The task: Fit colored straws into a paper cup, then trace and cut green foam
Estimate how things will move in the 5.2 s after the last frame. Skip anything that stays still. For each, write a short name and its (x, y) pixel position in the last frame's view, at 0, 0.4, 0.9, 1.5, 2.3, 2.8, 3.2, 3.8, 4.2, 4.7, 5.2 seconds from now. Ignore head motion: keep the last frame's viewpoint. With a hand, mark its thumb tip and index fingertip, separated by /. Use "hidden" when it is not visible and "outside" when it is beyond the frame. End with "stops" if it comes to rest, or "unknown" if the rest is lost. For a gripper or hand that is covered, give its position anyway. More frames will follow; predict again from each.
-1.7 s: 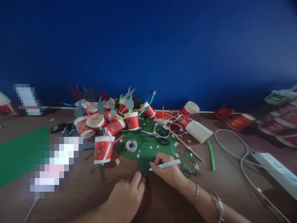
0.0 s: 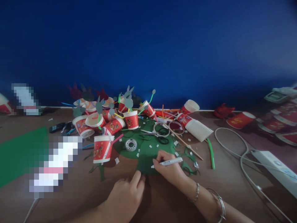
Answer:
white marker pen: (167, 163) (166, 164) (166, 163) (166, 163) (165, 162) (169, 155) (167, 160) (166, 163) (166, 163) (163, 160) (160, 163)
left hand: (136, 190)/(143, 179) (136, 189)/(143, 180) (135, 188)/(143, 178) (137, 188)/(143, 179) (136, 188)/(143, 178) (136, 188)/(144, 177) (145, 193)/(148, 178) (149, 192)/(149, 177) stops
right hand: (155, 160)/(161, 165) (154, 161)/(161, 166) (154, 161)/(160, 166) (154, 160)/(160, 166) (152, 160)/(158, 166) (155, 153)/(162, 160) (154, 159)/(159, 164) (154, 162)/(160, 167) (154, 162)/(160, 167) (149, 159)/(155, 163) (147, 163)/(152, 167)

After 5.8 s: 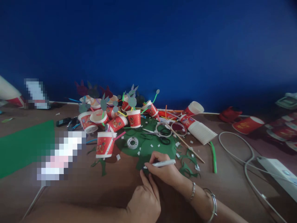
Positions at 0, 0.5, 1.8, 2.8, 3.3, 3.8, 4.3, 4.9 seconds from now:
white marker pen: (160, 164) (168, 152) (168, 145) (161, 150) (166, 144) (161, 148) stops
left hand: (149, 190)/(150, 176) (150, 189)/(150, 176) (151, 186)/(151, 178) (151, 186)/(151, 179) (142, 140)/(145, 139) (144, 142)/(146, 143) stops
right hand: (147, 164)/(152, 168) (155, 147)/(159, 154) (155, 141)/(156, 145) (149, 148)/(154, 152) (155, 138)/(159, 143) (148, 148)/(153, 151) stops

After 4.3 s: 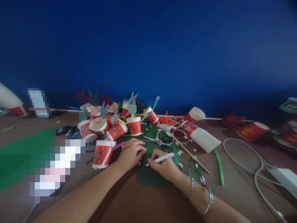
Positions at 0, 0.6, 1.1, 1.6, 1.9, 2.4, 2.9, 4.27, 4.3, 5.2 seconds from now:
white marker pen: (161, 159) (160, 159) (161, 158) (162, 158) (163, 158) (163, 158) (162, 159) (167, 154) (167, 154) (166, 157)
right hand: (149, 160)/(154, 164) (149, 159)/(154, 163) (150, 157)/(155, 161) (152, 157)/(157, 161) (153, 157)/(158, 161) (153, 159)/(158, 163) (152, 160)/(157, 164) (154, 154)/(161, 159) (154, 154)/(161, 159) (154, 156)/(160, 161)

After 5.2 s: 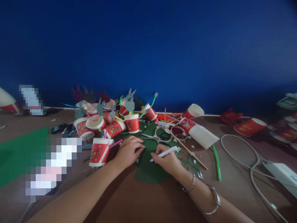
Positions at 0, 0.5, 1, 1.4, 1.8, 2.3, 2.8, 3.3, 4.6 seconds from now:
white marker pen: (164, 154) (164, 153) (166, 153) (166, 153) (165, 153) (164, 153) (163, 153) (166, 148) (168, 159)
right hand: (152, 154)/(158, 157) (152, 152)/(158, 156) (155, 151)/(161, 156) (156, 152)/(162, 156) (156, 153)/(161, 157) (154, 153)/(160, 158) (152, 153)/(158, 157) (154, 146)/(160, 152) (153, 157)/(159, 161)

